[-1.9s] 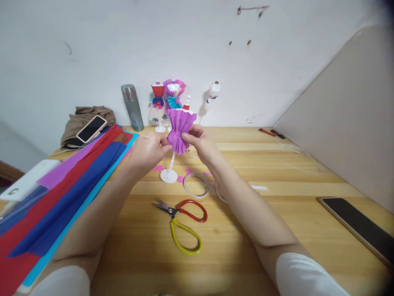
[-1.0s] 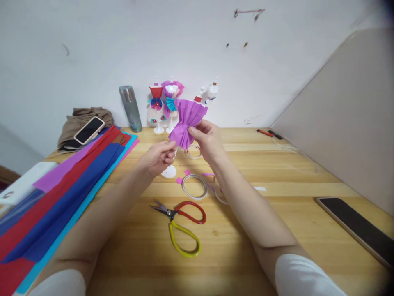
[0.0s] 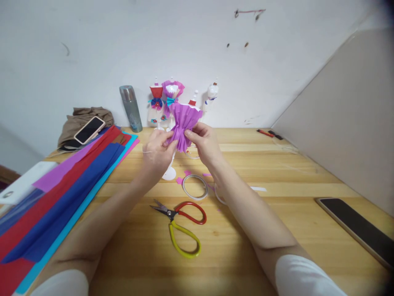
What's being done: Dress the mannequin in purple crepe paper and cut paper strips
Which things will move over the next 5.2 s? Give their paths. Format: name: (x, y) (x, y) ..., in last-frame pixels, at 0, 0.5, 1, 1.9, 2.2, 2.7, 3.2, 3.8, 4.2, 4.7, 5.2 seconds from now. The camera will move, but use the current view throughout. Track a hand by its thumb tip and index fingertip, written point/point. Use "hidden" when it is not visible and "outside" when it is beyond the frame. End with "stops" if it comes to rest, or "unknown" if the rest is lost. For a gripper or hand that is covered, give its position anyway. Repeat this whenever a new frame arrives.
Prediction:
white mannequin in purple crepe paper dress: (181, 130) (179, 132) (179, 133) (180, 131) (176, 135) (174, 138) (173, 139) (173, 138) (175, 135) (173, 135) (178, 134)
left hand: (176, 140)/(177, 138) (172, 137)/(175, 135) (173, 140)/(178, 138) (170, 144)/(170, 148) (165, 133)/(164, 133) (171, 139)/(166, 137) (174, 139)/(164, 140) (171, 137)/(169, 144) (172, 135)/(171, 130) (170, 138)/(169, 132) (185, 144)/(180, 129)
right hand: (181, 132)/(183, 130) (179, 134)/(181, 132) (178, 134)/(181, 133) (180, 133)/(182, 132) (176, 137)/(179, 134) (173, 138)/(175, 135) (171, 141)/(175, 138) (170, 139)/(176, 138) (172, 138)/(177, 134) (171, 139)/(175, 133) (170, 138)/(178, 131)

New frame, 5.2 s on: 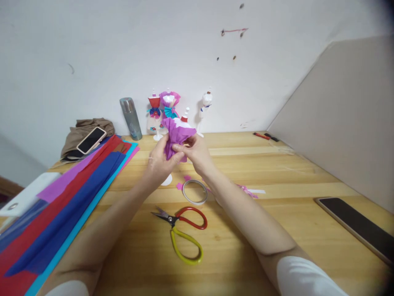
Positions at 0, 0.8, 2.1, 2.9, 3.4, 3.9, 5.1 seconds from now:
white mannequin in purple crepe paper dress: (176, 141) (167, 145) (164, 154) (172, 149) (170, 150) (167, 152) (165, 149)
left hand: (182, 150)/(178, 137) (171, 144)/(167, 137) (158, 150)/(166, 146) (169, 149)/(173, 145) (169, 150)/(172, 141) (164, 151)/(169, 139) (165, 146)/(169, 138)
right hand: (168, 145)/(176, 139) (170, 149)/(170, 144) (172, 147)/(178, 150) (174, 143)/(182, 145) (176, 138)/(183, 142) (178, 135)/(184, 141) (173, 146)/(177, 146)

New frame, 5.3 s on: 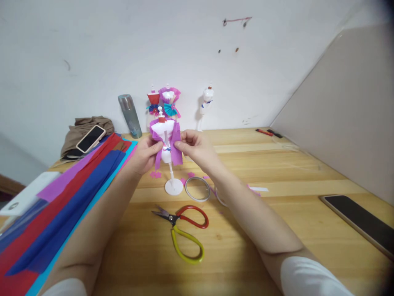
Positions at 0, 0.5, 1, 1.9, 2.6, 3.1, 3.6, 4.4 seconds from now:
white mannequin in purple crepe paper dress: (166, 146) (171, 142) (173, 142) (176, 144) (167, 143) (180, 143) (174, 144) (176, 144)
left hand: (166, 142)/(169, 135) (172, 141)/(173, 134) (176, 142)/(173, 133) (181, 144)/(179, 137) (178, 142)/(167, 135) (178, 146)/(171, 127) (177, 146)/(168, 126) (177, 144)/(168, 147)
right hand: (173, 144)/(178, 144) (178, 138)/(183, 142) (175, 140)/(182, 144) (175, 144)/(184, 141) (165, 148)/(169, 147) (176, 134)/(183, 141) (177, 145)/(178, 143) (176, 145)/(180, 147)

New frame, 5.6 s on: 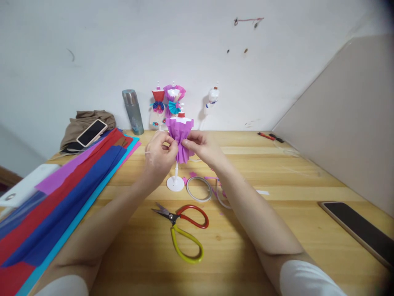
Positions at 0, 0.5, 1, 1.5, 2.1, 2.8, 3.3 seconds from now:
left hand: (173, 143)/(172, 147) (173, 141)/(173, 144) (173, 141)/(172, 147) (173, 142)/(173, 148) (174, 142)/(173, 147) (177, 139)/(166, 139) (177, 137)/(178, 149)

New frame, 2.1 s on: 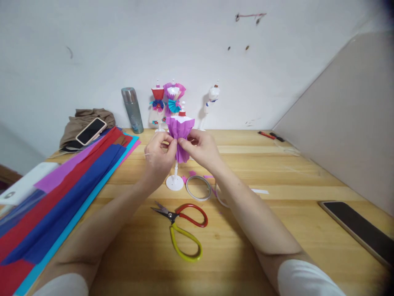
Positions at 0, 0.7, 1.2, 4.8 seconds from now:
left hand: (173, 141)/(172, 146) (176, 138)/(165, 138) (176, 136)/(177, 148) (175, 144)/(179, 147)

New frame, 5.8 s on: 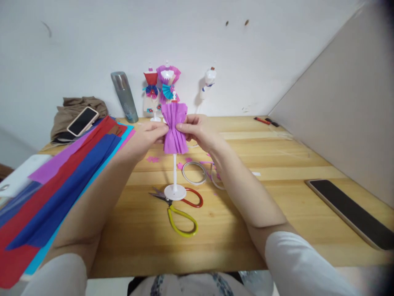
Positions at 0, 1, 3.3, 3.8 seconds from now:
white mannequin in purple crepe paper dress: (175, 129) (162, 118) (142, 110) (142, 110)
bunch of paper scraps and tape backing strips: (219, 175) (219, 175) (230, 176) (209, 173)
left hand: (173, 130)/(167, 137) (160, 120)/(156, 122) (185, 176)/(189, 182) (175, 172)/(173, 174)
right hand: (173, 127)/(181, 130) (186, 125)/(190, 121) (235, 181)/(236, 149) (200, 190)/(197, 164)

